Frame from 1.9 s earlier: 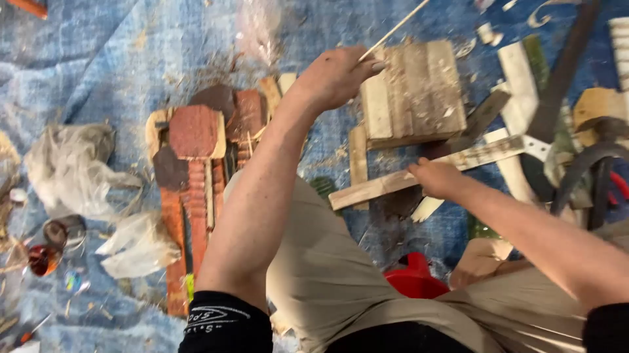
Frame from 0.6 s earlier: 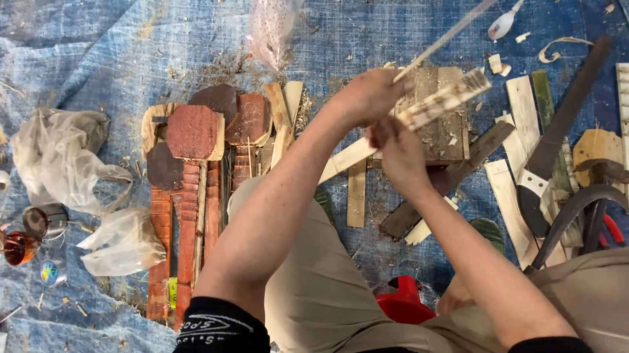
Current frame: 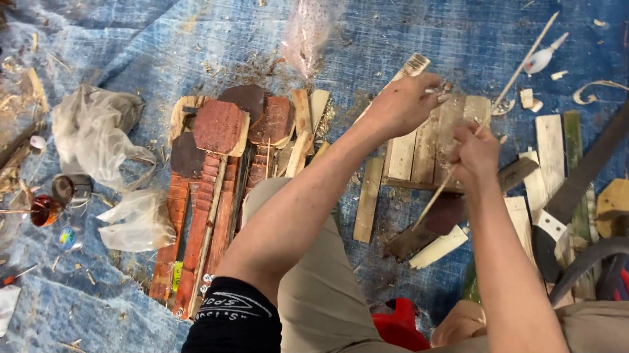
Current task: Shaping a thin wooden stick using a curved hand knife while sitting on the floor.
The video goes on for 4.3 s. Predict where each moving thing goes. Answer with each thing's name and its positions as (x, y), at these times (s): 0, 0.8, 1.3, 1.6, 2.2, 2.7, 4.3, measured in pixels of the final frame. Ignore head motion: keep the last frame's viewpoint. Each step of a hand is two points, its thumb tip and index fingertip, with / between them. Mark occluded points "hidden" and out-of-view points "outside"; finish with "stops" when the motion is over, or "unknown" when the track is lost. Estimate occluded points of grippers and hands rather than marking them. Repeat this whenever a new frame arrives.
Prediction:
thin wooden stick: (487, 117) (522, 61) outside outside (587, 84) (564, 111) (577, 135)
tapered pale wooden slat with dark cross marks: (383, 98) (349, 149) (403, 71) (483, 145) (465, 174) (447, 163) (446, 159)
left hand: (443, 99)/(438, 84) (343, 144)/(342, 142) (394, 127)/(377, 90) (449, 203)/(437, 168) (523, 122)/(513, 109) (507, 100)/(497, 100) (507, 104)/(508, 105)
right hand: (457, 129)/(465, 124) (534, 130)/(521, 115) (577, 84)/(600, 52) outside outside (621, 164)/(617, 146) (621, 172)/(613, 161)

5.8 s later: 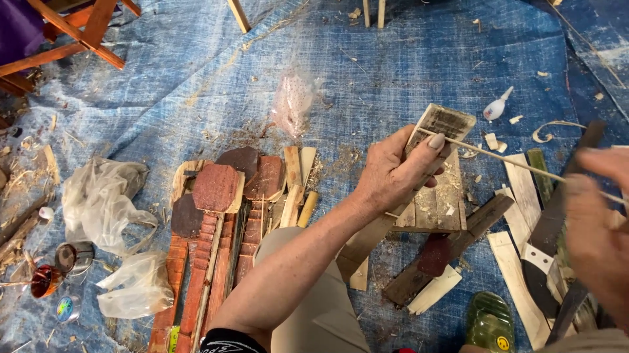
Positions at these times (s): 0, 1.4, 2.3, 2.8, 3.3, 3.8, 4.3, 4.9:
thin wooden stick: (531, 170) (527, 166) (501, 103) (541, 120) (497, 79) (505, 87) (497, 97) (489, 105)
tapered pale wooden slat with dark cross marks: (403, 196) (419, 220) (384, 195) (390, 219) (399, 202) (411, 209) (418, 212) (418, 213)
curved hooked knife: (564, 316) (564, 316) (564, 316) (530, 279) (494, 240) (454, 198) (438, 201) (436, 197)
left hand: (437, 144)/(445, 142) (440, 151)/(455, 152) (378, 112)/(393, 124) (387, 146)/(391, 143) (388, 122)/(396, 115) (399, 130)/(406, 120) (406, 135)/(413, 120) (413, 135)/(420, 122)

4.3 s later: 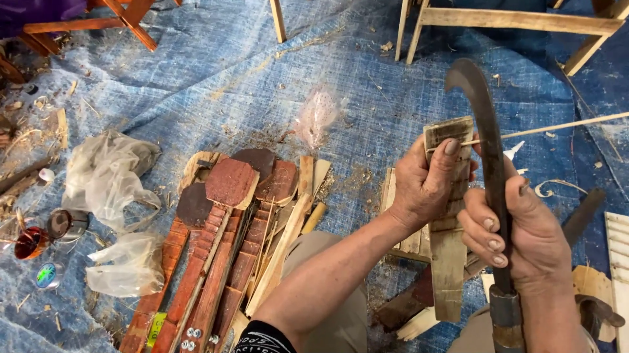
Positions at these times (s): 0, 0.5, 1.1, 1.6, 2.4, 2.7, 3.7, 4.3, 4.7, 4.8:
thin wooden stick: (543, 129) (534, 135) (540, 135) (543, 137) (557, 144) (552, 157) outside outside (611, 200) (605, 195)
tapered pale wooden slat with dark cross marks: (448, 221) (449, 221) (453, 221) (452, 221) (462, 232) (446, 234) (390, 262) (396, 254) stops
curved hooked knife: (496, 201) (496, 199) (498, 198) (498, 200) (506, 198) (548, 206) (569, 229) (572, 243) (554, 238) (556, 233)
left hand: (453, 149)/(458, 138) (460, 150)/(464, 142) (462, 152)/(466, 145) (464, 153)/(465, 146) (470, 155)/(476, 149) (455, 158)/(457, 157) (407, 167)/(404, 150) (533, 199)/(538, 199) (524, 201)/(523, 201) (521, 198)/(520, 199)
right hand: (516, 179)/(482, 140) (519, 176)/(484, 140) (521, 176)/(485, 142) (516, 182)/(492, 143) (525, 180)/(506, 148) (570, 186)/(536, 152) (595, 222)/(565, 188) (601, 230)/(558, 192) (571, 228)/(538, 190) (568, 228)/(540, 190)

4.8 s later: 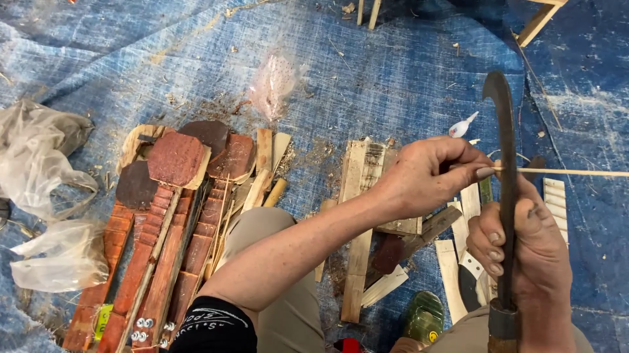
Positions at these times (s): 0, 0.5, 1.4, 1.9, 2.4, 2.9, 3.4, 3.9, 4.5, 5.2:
thin wooden stick: (558, 172) (570, 185) (562, 185) (568, 182) (558, 175) (554, 182) (565, 188) (546, 90) (525, 144) (525, 170)
curved hooked knife: (508, 206) (513, 208) (520, 208) (519, 202) (517, 201) (515, 205) (528, 201) (497, 244) (484, 263) (483, 274)
left hand: (482, 174)/(480, 175) (486, 181)/(483, 181) (493, 185)/(494, 182) (491, 182)/(489, 186) (494, 168)/(492, 191) (488, 184)/(486, 183) (496, 190)/(497, 194) (443, 120)/(444, 119) (425, 123)/(430, 117) (423, 112)/(423, 107)
right hand: (524, 205)/(499, 166) (532, 207)/(513, 178) (542, 206)/(513, 180) (545, 197)/(508, 177) (542, 199)/(501, 176) (534, 206)/(503, 186) (542, 195)/(511, 186) unknown

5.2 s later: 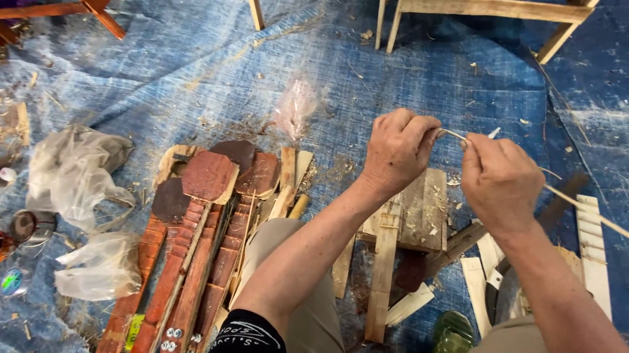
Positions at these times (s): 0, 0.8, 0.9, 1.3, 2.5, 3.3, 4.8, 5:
thin wooden stick: (543, 184) (538, 216) (534, 211) (529, 212) (530, 224) (549, 205) (532, 135) (529, 129)
left hand: (436, 130)/(436, 126) (437, 128)/(445, 117) (433, 123)/(443, 120) (426, 113)/(437, 121) (453, 147)/(461, 138) (453, 177)/(451, 175) (464, 176)/(457, 184) (462, 186)/(457, 185)
right hand: (475, 143)/(472, 136) (474, 157)/(471, 147) (473, 158)/(469, 149) (467, 161)/(464, 150) (475, 164)/(469, 150) (470, 183)/(464, 176) (480, 168)/(478, 176) (471, 174)/(472, 179)

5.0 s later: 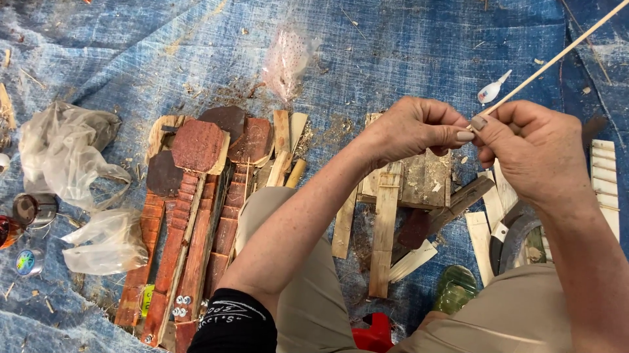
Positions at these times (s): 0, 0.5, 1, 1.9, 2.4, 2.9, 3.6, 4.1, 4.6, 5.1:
thin wooden stick: (550, 64) (517, 59) (520, 59) (472, 77) (495, 106) (509, 109) (526, 131) (532, 140) (532, 139) (532, 145)
curved hooked knife: (509, 249) (509, 249) (509, 249) (520, 264) hidden hidden (488, 188) (495, 185) (492, 186) (490, 190)
left hand: (468, 140)/(462, 139) (453, 123)/(446, 126) (444, 127)/(442, 124) (434, 117)/(433, 116) (407, 139)/(401, 142) (427, 145)/(423, 142) (454, 157)/(452, 154) (469, 165)/(468, 160) (467, 164)/(471, 158) (469, 169)/(472, 163)
right hand: (479, 125)/(480, 130) (601, 180)/(597, 168) (610, 279)/(604, 269) (502, 299)/(504, 306) (570, 304)/(565, 293) (581, 291)/(603, 306) (504, 197)/(463, 144) (510, 196)/(475, 134) (508, 197)/(478, 135) (508, 202)/(476, 139)

